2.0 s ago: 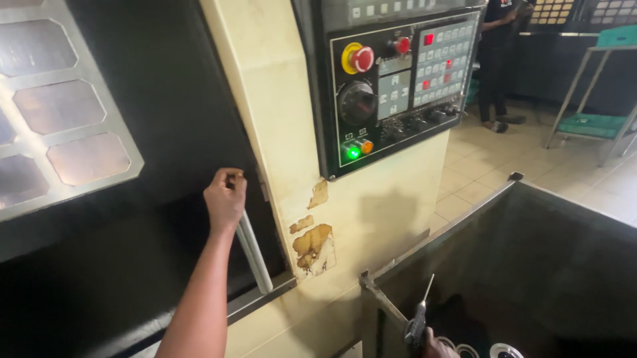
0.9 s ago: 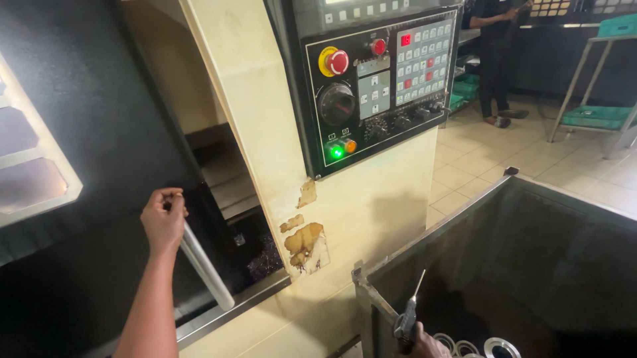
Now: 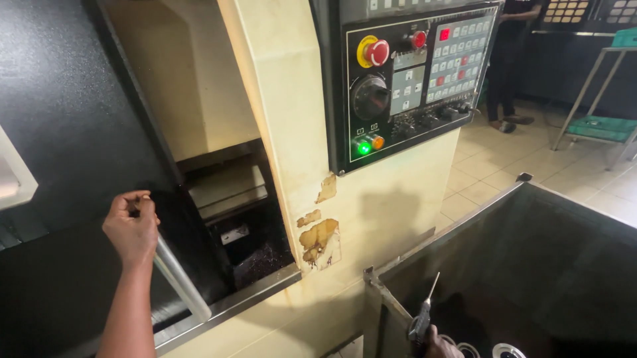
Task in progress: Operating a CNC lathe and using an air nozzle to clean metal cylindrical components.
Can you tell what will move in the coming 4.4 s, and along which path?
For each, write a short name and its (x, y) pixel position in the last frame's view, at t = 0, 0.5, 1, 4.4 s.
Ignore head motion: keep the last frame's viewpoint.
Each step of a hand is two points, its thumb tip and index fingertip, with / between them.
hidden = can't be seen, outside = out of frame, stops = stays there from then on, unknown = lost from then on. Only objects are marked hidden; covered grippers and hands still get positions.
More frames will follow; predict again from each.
black sliding lathe door with handle: (80, 189) (85, 192) (100, 189) (196, 171)
left hand: (147, 196)/(149, 195) (144, 196)/(146, 196) (143, 198)/(146, 197) (227, 177)/(232, 177)
right hand: (427, 342)/(432, 325) (415, 353)/(432, 327) outside/(430, 330) unknown

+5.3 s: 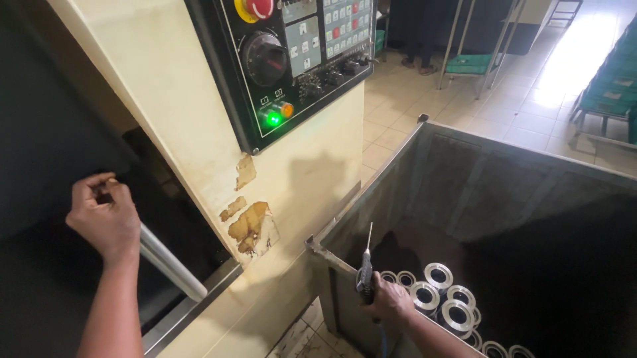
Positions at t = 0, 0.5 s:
black sliding lathe door with handle: (60, 194) (38, 204)
left hand: (112, 185)/(119, 185) (78, 204)/(84, 204)

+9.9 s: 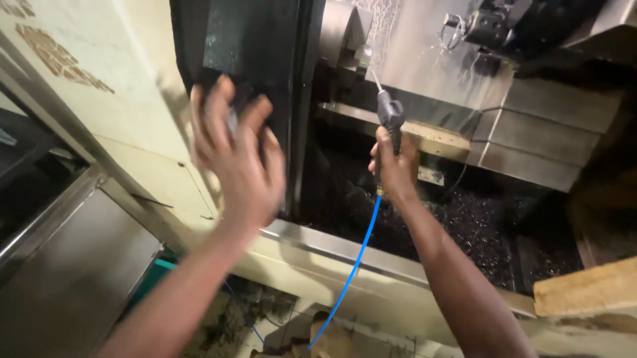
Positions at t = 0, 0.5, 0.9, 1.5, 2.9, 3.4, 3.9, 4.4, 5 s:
black sliding lathe door with handle: (244, 85) (272, 33) stops
black air gun with blue hose: (390, 117) (342, 147) (340, 135) (337, 135) (384, 200) (276, 286) outside outside outside
shiny cylindrical metal ring: hidden (370, 56) (361, 64) (358, 67) (381, 191) (63, 225) outside hidden hidden
left hand: (271, 134)/(264, 106) (361, 188)/(349, 157) (355, 168)/(347, 152) (352, 169)/(344, 154) (359, 247)/(364, 203) outside/(256, 336) outside outside outside
right hand: (381, 132)/(378, 142) (358, 162)/(350, 135) (351, 87)/(362, 49) (346, 91)/(363, 53) (376, 212)/(377, 174) (101, 260)/(58, 190) outside outside/(483, 352) outside

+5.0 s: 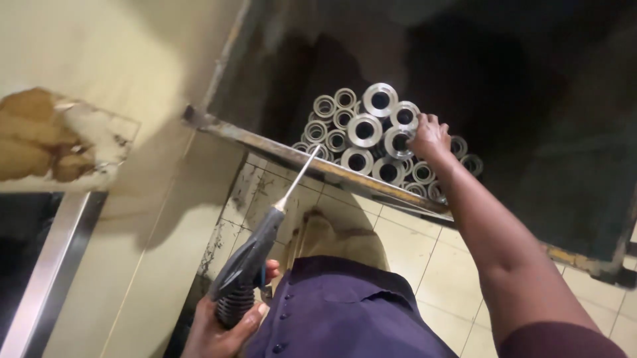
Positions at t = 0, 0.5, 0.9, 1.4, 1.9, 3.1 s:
black air gun with blue hose: (247, 264) (233, 276) (231, 284) outside outside outside
shiny cylindrical metal ring: (380, 99) (380, 101) (398, 98) (208, 184) outside outside
left hand: (261, 308)/(260, 266) (258, 304)/(242, 264) (237, 325)/(239, 293) outside outside outside
right hand: (404, 136)/(415, 112) (356, 115)/(375, 85) (409, 81)/(398, 85) (228, 130)/(183, 146) outside outside

